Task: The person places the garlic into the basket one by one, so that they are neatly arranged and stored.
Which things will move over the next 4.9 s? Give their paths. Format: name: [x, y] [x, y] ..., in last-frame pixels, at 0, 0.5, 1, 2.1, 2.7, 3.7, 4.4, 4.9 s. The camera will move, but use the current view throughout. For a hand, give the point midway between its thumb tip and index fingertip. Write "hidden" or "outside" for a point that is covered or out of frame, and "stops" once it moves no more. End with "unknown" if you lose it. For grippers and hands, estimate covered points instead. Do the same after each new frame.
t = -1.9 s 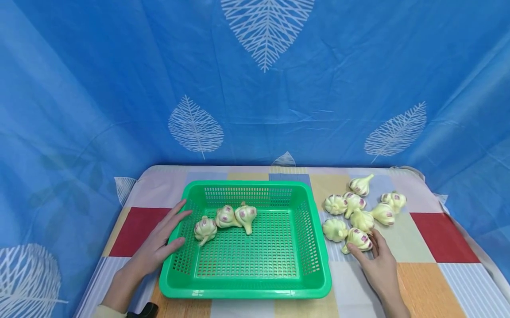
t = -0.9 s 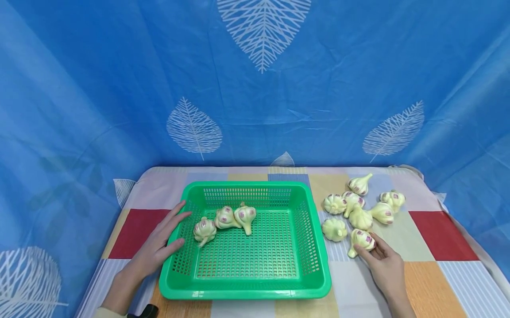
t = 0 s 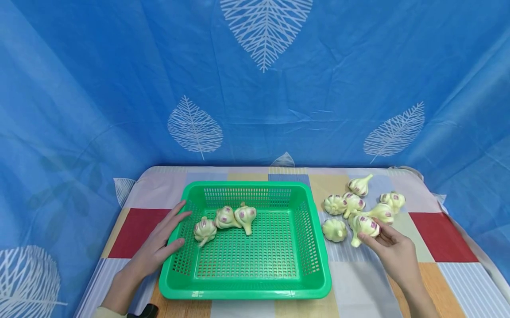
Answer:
garlic bulb: [364, 226] [361, 217] [339, 212] [277, 215] [272, 219] [261, 217] stops
right hand: [370, 225] [366, 217] [343, 212] [276, 217] [271, 221] [263, 221] [266, 210] [283, 210]

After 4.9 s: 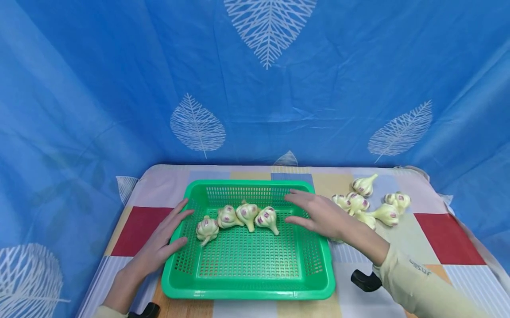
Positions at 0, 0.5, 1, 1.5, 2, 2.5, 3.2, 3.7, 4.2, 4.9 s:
garlic bulb: [386, 214] [386, 214] [386, 214] [386, 214] [386, 214] [387, 213] [382, 211] [382, 211] [386, 205] [359, 195]
right hand: [287, 210] [324, 220] [382, 242] [404, 252] [406, 228] [400, 214] [389, 211] [389, 210] [396, 204] [366, 194]

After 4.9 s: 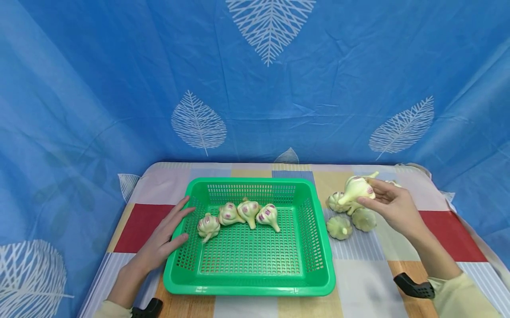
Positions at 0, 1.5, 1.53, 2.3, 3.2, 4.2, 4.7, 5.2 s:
garlic bulb: [358, 190] [250, 219] [248, 219] [215, 245] [207, 238] stops
right hand: [366, 190] [250, 217] [247, 219] [213, 248] [213, 243] [216, 236] [215, 231] [232, 223]

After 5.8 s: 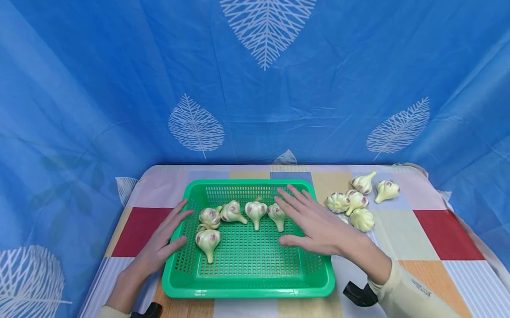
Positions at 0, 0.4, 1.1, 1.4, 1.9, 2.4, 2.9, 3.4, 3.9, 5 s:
garlic bulb: [387, 190] [387, 190] [387, 190] [387, 190] [387, 190] [388, 189] [387, 189] [389, 192] [400, 186] [344, 179]
right hand: [278, 219] [307, 217] [382, 217] [395, 218] [402, 197] [396, 183] [386, 187] [391, 190] [401, 184] [343, 179]

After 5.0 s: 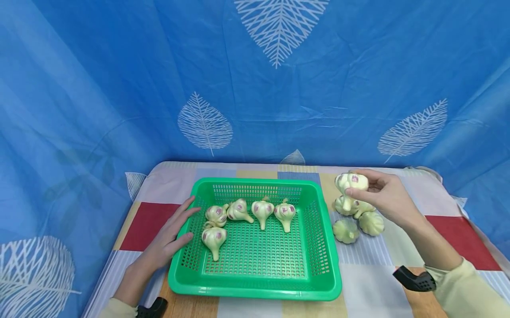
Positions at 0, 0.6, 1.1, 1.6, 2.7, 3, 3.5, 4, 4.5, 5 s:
garlic bulb: [351, 185] [311, 193] [274, 208] [255, 217] [237, 233] [235, 234] [236, 234] stops
right hand: [352, 183] [309, 192] [267, 209] [248, 221] [233, 241] [231, 242] [233, 237] [228, 234] [247, 228] [272, 219]

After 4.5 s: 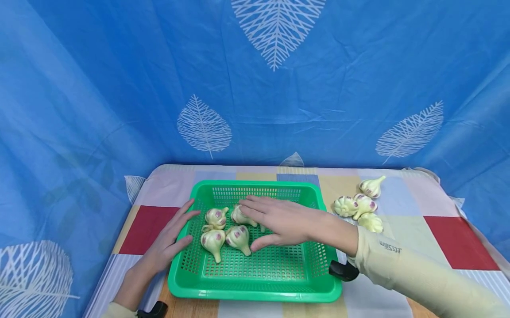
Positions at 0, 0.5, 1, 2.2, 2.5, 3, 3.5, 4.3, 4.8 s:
right hand: [246, 229] [271, 220] [303, 220] [391, 230] [397, 221] [389, 196] [381, 183] [375, 185] [384, 185]

